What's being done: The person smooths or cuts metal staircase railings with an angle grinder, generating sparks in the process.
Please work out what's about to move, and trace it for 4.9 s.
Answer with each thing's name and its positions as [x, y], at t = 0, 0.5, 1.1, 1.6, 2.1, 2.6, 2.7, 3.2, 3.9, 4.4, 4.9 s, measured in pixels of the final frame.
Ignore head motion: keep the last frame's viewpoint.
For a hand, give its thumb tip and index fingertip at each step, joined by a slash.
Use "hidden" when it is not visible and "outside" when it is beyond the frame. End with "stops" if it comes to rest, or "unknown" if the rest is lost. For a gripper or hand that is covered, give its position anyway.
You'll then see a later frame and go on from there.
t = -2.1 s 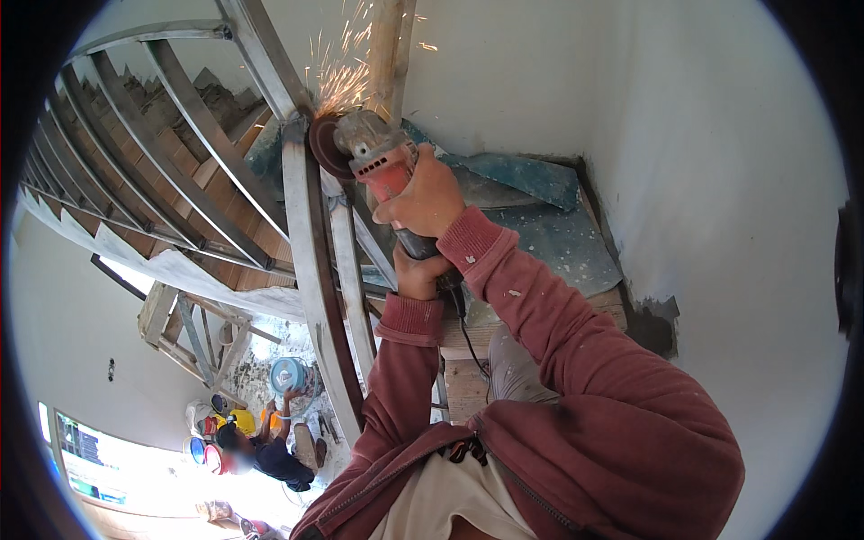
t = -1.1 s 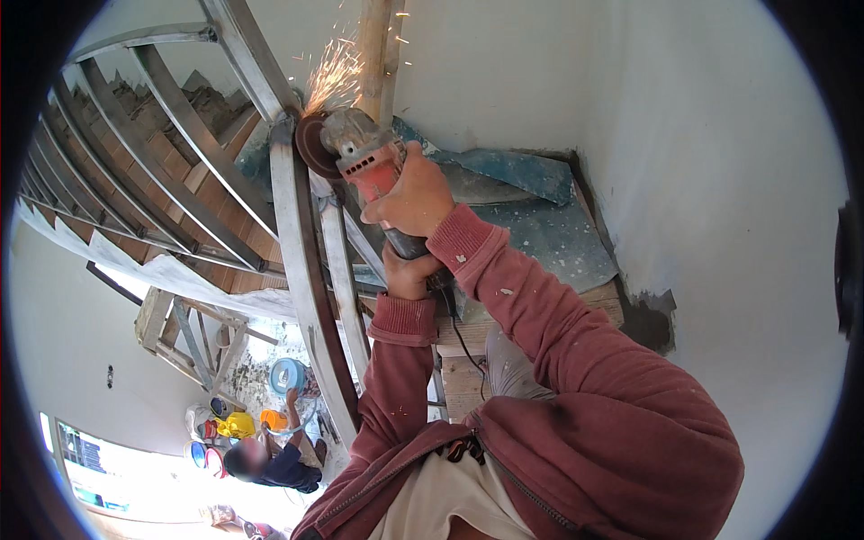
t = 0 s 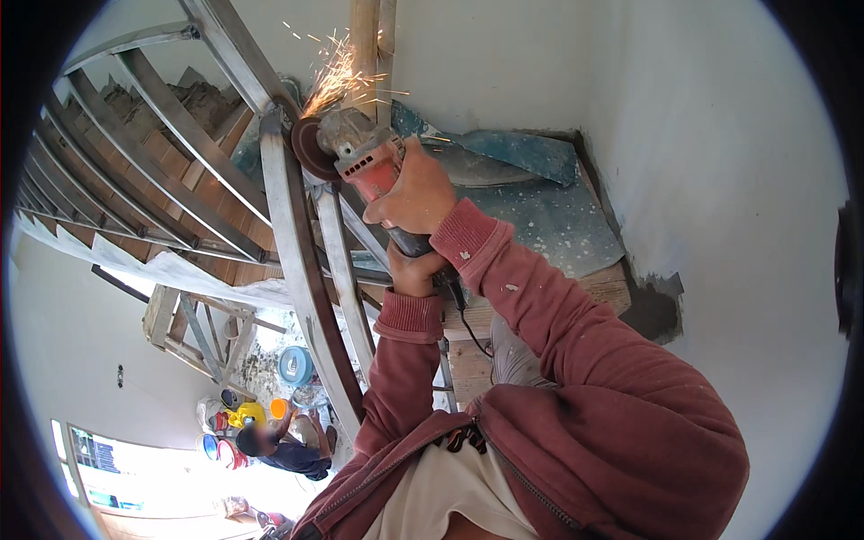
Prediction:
red angle grinder: [374, 175] [372, 172] [368, 166] [369, 162] [365, 163] [365, 169] [374, 177] [376, 179] [366, 171] stops
left hand: [445, 247]/[430, 215] [444, 246]/[427, 210] [439, 239]/[419, 205] [438, 237]/[421, 202] [439, 240]/[419, 204] [440, 244]/[422, 208] [442, 248]/[423, 212] [443, 248]/[427, 213] [439, 243]/[422, 206] stops
right hand: [375, 212]/[406, 160] [374, 210]/[403, 157] [369, 204]/[398, 153] [367, 200]/[399, 143] [367, 204]/[398, 148] [367, 209]/[398, 155] [371, 213]/[401, 159] [375, 215]/[405, 159] [367, 209]/[399, 154] [366, 202]/[399, 141] [364, 203]/[394, 149]

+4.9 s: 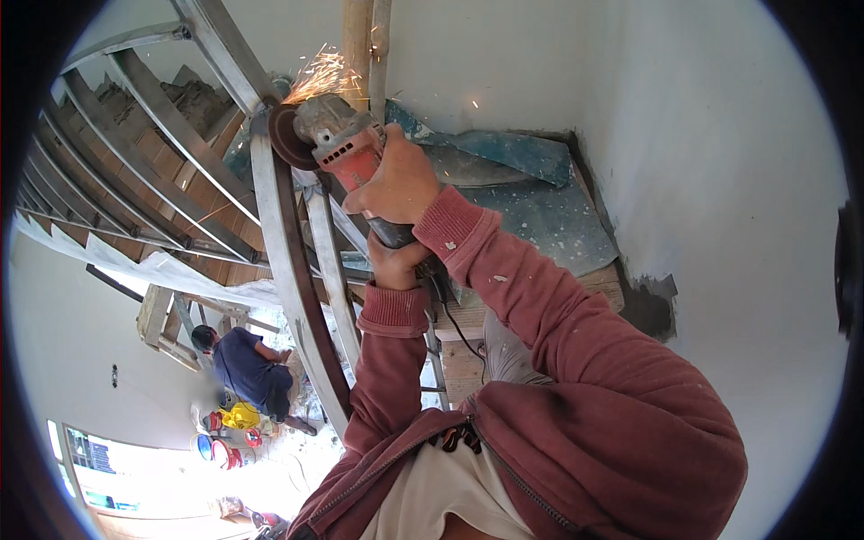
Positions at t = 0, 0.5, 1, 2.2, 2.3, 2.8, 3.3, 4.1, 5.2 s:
red angle grinder: [354, 165] [354, 163] [362, 176] [443, 252] [455, 263] [459, 297] [453, 321] [398, 166] [364, 154]
left hand: [426, 238]/[408, 201] [430, 244]/[411, 207] [432, 251]/[412, 215] [482, 326]/[470, 288] [488, 336]/[477, 301] [495, 369]/[481, 334] [500, 387]/[482, 347] [458, 241]/[428, 211] [417, 219]/[385, 186]
right hand: [354, 204]/[385, 149] [354, 207]/[387, 152] [360, 214]/[392, 157] [431, 276]/[462, 234] [441, 286]/[471, 248] [444, 323]/[471, 283] [450, 357]/[449, 314] [384, 208]/[399, 150] [348, 188]/[366, 134]

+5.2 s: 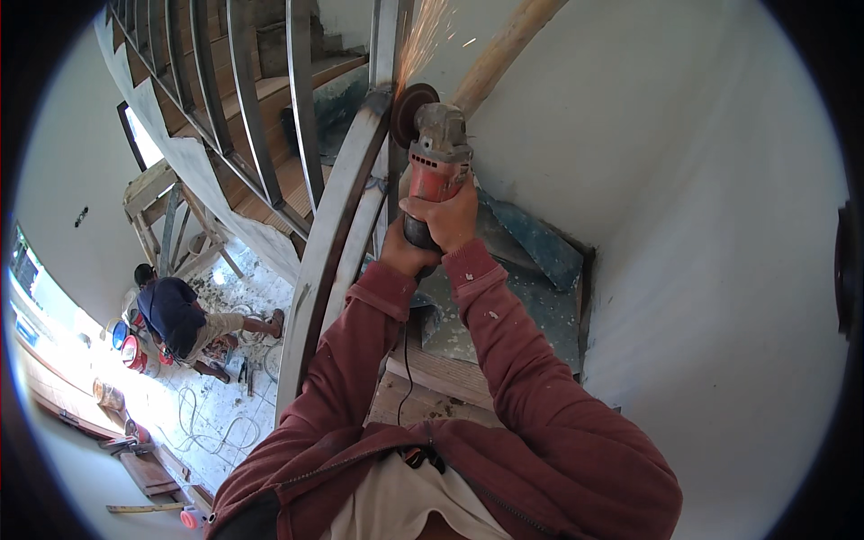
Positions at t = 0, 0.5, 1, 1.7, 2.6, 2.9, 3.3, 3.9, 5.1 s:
red angle grinder: [432, 178] [432, 177] [436, 174] [433, 184] [435, 176] [435, 174] [434, 177] [455, 215] [429, 266]
left hand: [443, 257]/[430, 214] [446, 257]/[430, 215] [448, 255]/[433, 216] [450, 258]/[430, 216] [448, 258]/[433, 221] [448, 257]/[433, 220] [451, 255]/[433, 217] [457, 295]/[445, 261] [447, 348]/[440, 315]
right hand: [405, 199]/[443, 162] [407, 199]/[443, 162] [408, 197]/[444, 159] [407, 206]/[440, 165] [408, 203]/[442, 164] [407, 201]/[443, 163] [408, 201]/[442, 161] [430, 243]/[454, 209] [405, 297]/[429, 254]

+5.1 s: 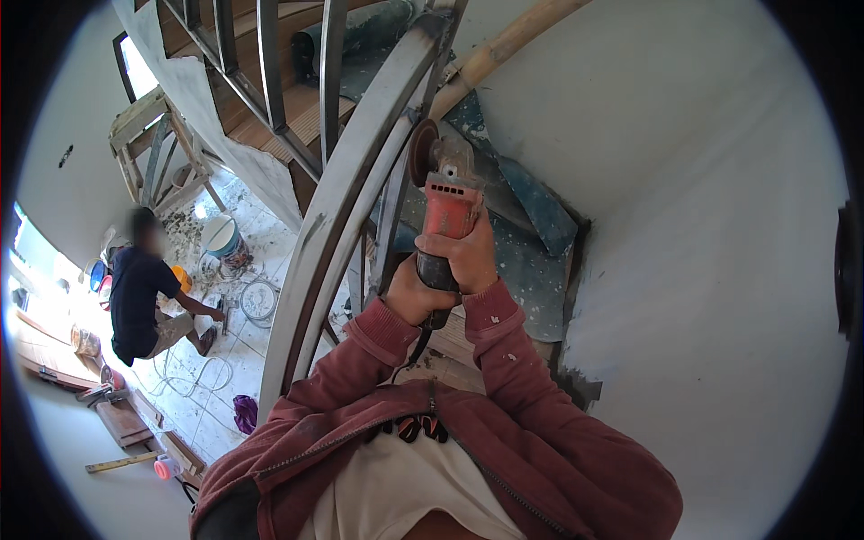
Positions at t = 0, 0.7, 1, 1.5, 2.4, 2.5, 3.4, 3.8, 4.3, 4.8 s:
red angle grinder: [448, 211] [447, 208] [446, 203] [444, 204] [445, 208] [445, 208] [438, 206] [454, 193] [446, 211] [440, 206]

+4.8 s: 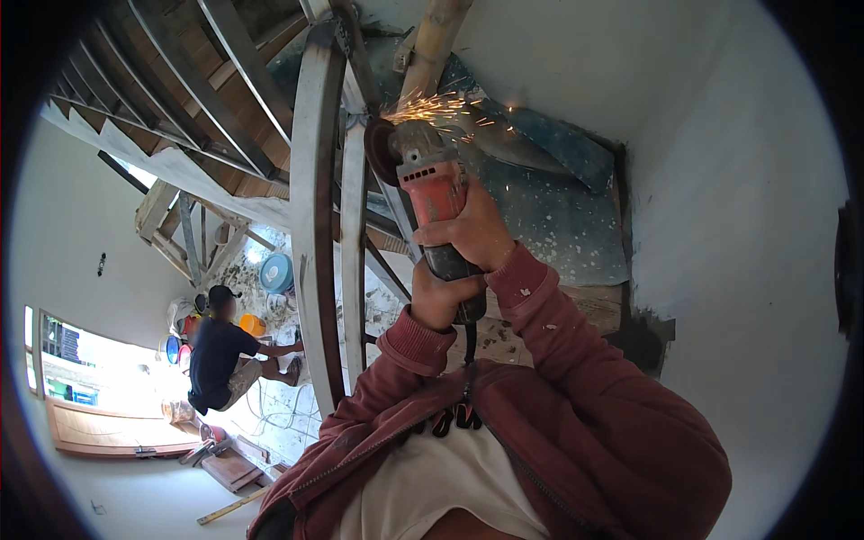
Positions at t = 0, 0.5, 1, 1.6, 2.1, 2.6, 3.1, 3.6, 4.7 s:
red angle grinder: [435, 194] [431, 199] [431, 189] [429, 192] [426, 190] [428, 195] [423, 191] [425, 216] [421, 191]
left hand: [480, 283]/[471, 251] [475, 284]/[467, 258] [475, 278]/[469, 251] [474, 280]/[467, 252] [472, 280]/[462, 251] [470, 282]/[463, 254] [469, 280]/[463, 253] [470, 299]/[463, 273] [465, 285]/[456, 260]
right hand: [418, 234]/[442, 182] [418, 239]/[426, 181] [418, 232]/[426, 179] [416, 234]/[427, 182] [413, 234]/[421, 180] [410, 236]/[429, 181] [410, 233]/[424, 181] [412, 255]/[433, 200] [406, 235]/[419, 181]

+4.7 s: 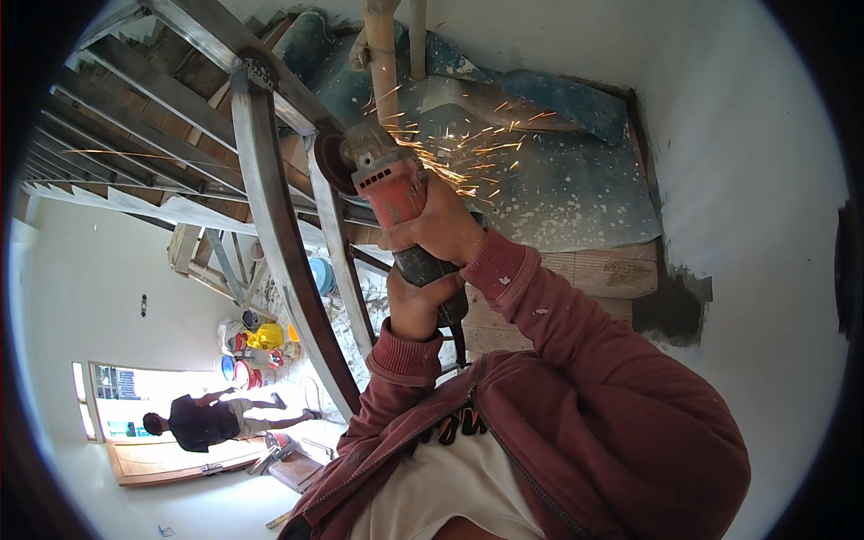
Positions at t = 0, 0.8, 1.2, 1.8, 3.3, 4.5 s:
red angle grinder: [394, 193] [396, 193] [394, 196] [422, 210] [416, 184] [417, 184]
left hand: [456, 280]/[446, 255] [461, 277]/[449, 251] [458, 276]/[446, 251] [477, 291]/[466, 259] [468, 267]/[458, 229] [469, 269]/[458, 230]
right hand: [386, 242]/[393, 182] [390, 240]/[392, 183] [386, 238]/[388, 183] [410, 251]/[429, 191] [405, 224]/[417, 164] [404, 227]/[422, 168]

